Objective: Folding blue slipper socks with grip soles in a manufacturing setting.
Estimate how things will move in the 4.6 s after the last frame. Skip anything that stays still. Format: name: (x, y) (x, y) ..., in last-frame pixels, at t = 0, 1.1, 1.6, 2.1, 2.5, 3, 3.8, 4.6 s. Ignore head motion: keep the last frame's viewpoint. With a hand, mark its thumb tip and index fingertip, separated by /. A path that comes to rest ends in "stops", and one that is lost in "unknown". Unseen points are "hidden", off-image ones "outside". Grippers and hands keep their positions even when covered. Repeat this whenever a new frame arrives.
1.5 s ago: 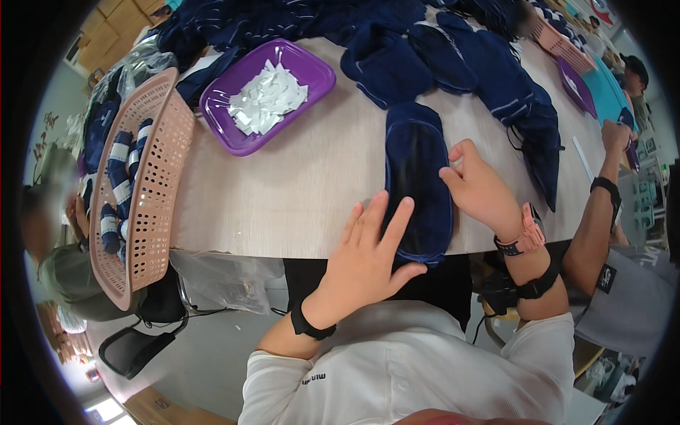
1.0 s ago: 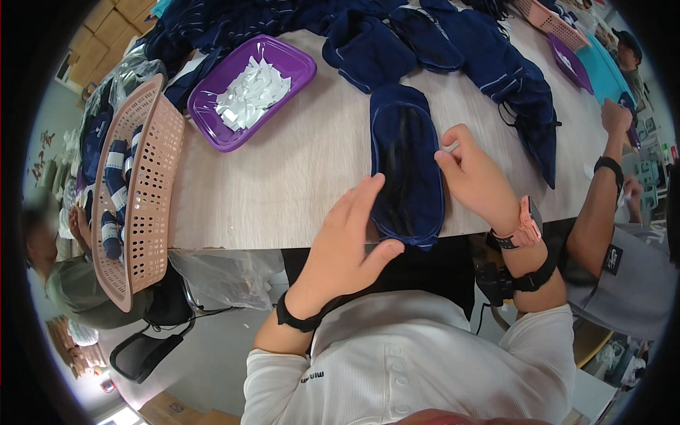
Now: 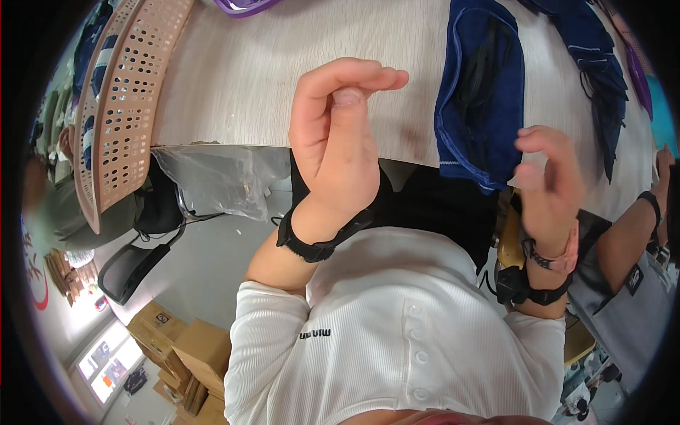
navy eye mask with black straps: (481, 90) (481, 90) (482, 85) (485, 84) (483, 83) (482, 82) (479, 84) (354, 50)
blue grip-sole slipper socks: (467, 176) (467, 176) (474, 186) (480, 186) hidden hidden (460, 178) (460, 178)
left hand: (346, 97)/(363, 60) (468, 188)/(457, 98) (461, 184)/(459, 110) (466, 183)/(462, 107) (465, 187)/(454, 108) (462, 190)/(454, 110) (433, 90)/(422, 51) (437, 196)/(475, 148)
right hand: (535, 154)/(535, 136) (496, 184)/(496, 147) (505, 172)/(498, 157) (495, 197)/(501, 161) (468, 203)/(471, 163) (466, 206)/(467, 163) (474, 210)/(485, 164) (483, 189)/(472, 162)

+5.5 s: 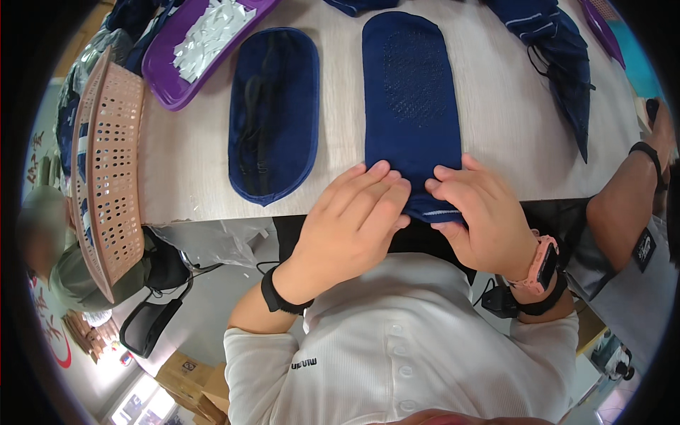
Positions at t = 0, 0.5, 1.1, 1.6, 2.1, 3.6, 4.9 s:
left hand: (393, 213)/(405, 184) (401, 184)/(406, 169) (397, 192)/(409, 173) (408, 195)/(417, 170) (396, 201)/(404, 180) (411, 202)/(417, 176) (409, 193)/(416, 159)
right hand: (439, 216)/(435, 194) (443, 184)/(439, 181) (442, 198)/(438, 183) (451, 181)/(445, 171) (439, 214)/(429, 190) (445, 182)/(436, 169) (448, 186)/(442, 168)

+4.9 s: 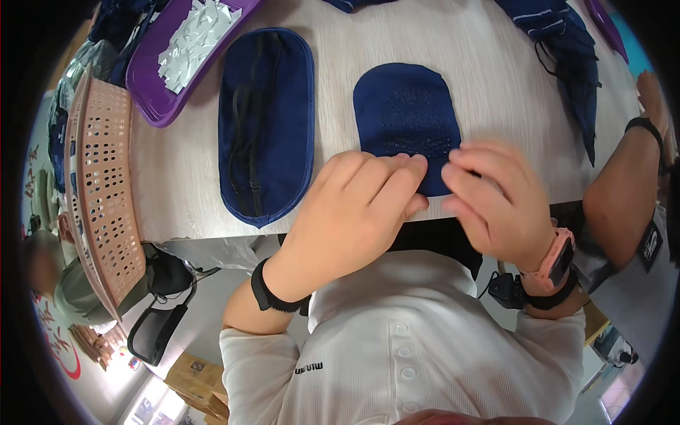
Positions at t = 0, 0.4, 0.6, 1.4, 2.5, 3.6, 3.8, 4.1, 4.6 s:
blue grip-sole slipper socks: (407, 130) (408, 142) (406, 138) (405, 121) (410, 129) (393, 151) (391, 169) (422, 172) (427, 151)
left hand: (412, 202)/(418, 167) (411, 212)/(412, 177) (413, 191)/(413, 163) (409, 181)/(413, 150) (415, 192)/(417, 154) (400, 186)/(397, 154) (400, 204)/(394, 171) (404, 201)/(408, 173) (417, 174)/(414, 139)
right hand: (453, 194)/(447, 176) (447, 205)/(433, 190) (447, 182)/(432, 168) (443, 177)/(435, 149) (440, 181)/(432, 164) (423, 178)/(419, 163) (421, 201)/(414, 181) (435, 189)/(421, 166) (447, 168)/(436, 145)

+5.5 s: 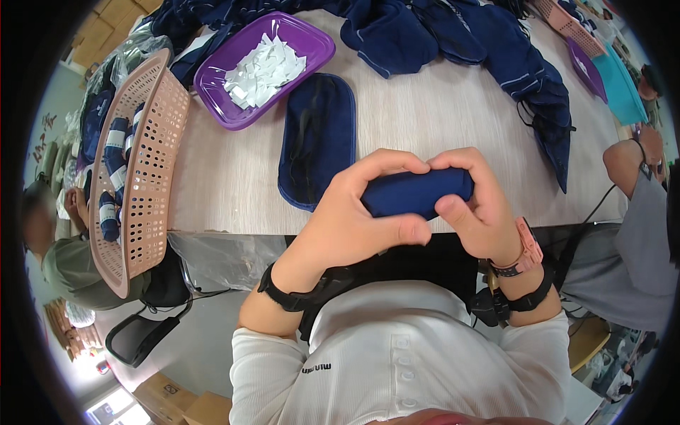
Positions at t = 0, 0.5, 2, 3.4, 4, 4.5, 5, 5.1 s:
blue grip-sole slipper socks: (416, 193) (414, 197) (436, 252) (456, 208) (444, 228) (443, 243) (453, 229) (451, 228)
left hand: (426, 235)/(421, 173) (424, 230)/(425, 170) (446, 269)/(446, 236) (446, 219)/(448, 209) (429, 247)/(461, 195) (408, 238)/(432, 219) (451, 252)/(460, 216) (443, 244)/(452, 213)
right hand: (434, 210)/(431, 168) (429, 215)/(427, 170) (442, 265)/(459, 240) (454, 212)/(449, 176) (449, 244)/(442, 250) (439, 243)/(440, 240) (451, 227)/(455, 218) (447, 226)/(450, 217)

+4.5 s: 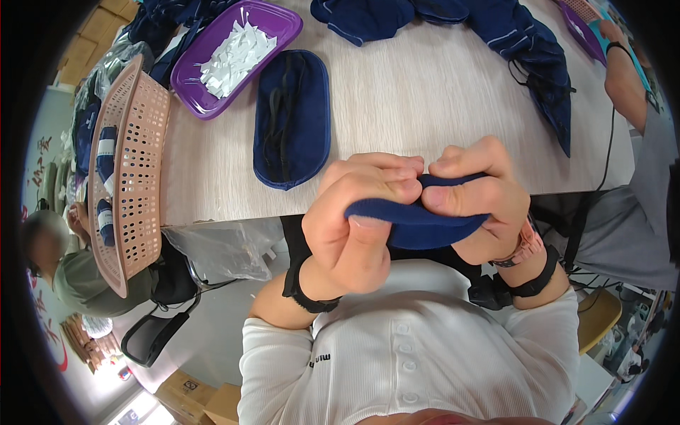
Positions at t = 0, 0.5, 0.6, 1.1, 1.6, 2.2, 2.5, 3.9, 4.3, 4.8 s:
blue grip-sole slipper socks: (423, 216) (437, 199) (435, 199) (421, 196) (427, 224) (434, 231) (437, 203) (394, 177) (397, 196) (450, 183)
left hand: (377, 212)/(409, 189) (440, 226)/(442, 183) (431, 217)/(433, 181) (422, 191)/(415, 163) (456, 232)/(444, 191) (437, 255)/(438, 219) (400, 226)/(417, 184) (366, 194)/(385, 137) (341, 175)/(375, 172) (425, 205)/(428, 172)
right hand: (423, 216)/(418, 212) (436, 197)/(435, 187) (431, 197)/(429, 185) (438, 185)/(421, 175) (445, 237)/(438, 249) (442, 244)/(457, 221) (433, 215)/(430, 205) (406, 199)/(395, 205) (404, 209)/(394, 211) (446, 186)/(446, 181)

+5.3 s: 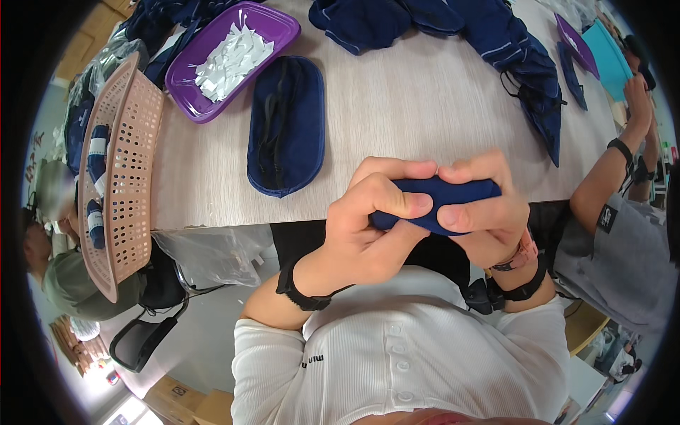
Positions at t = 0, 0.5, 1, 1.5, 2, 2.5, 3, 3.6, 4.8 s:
navy eye mask with black straps: (286, 125) (286, 125) (313, 121) (392, 124) (394, 126) (402, 118) stops
blue grip-sole slipper socks: (436, 202) (452, 192) (496, 139) (441, 163) (421, 176) (410, 175) (407, 175) (408, 174) (410, 168)
left hand: (428, 223)/(423, 210) (375, 234)/(368, 191) (296, 160)/(277, 125) (363, 162)/(342, 118) (351, 171)/(358, 128) (354, 176)/(364, 135) (365, 164)/(392, 130) (378, 178)/(390, 145) (403, 198)/(393, 153)
right hand: (436, 222)/(435, 222) (446, 219)/(468, 191) (505, 159)/(512, 140) (449, 179)/(453, 161) (428, 187)/(428, 168) (420, 187)/(419, 166) (418, 191)/(416, 177) (421, 191)/(416, 177) (421, 186)/(412, 157)

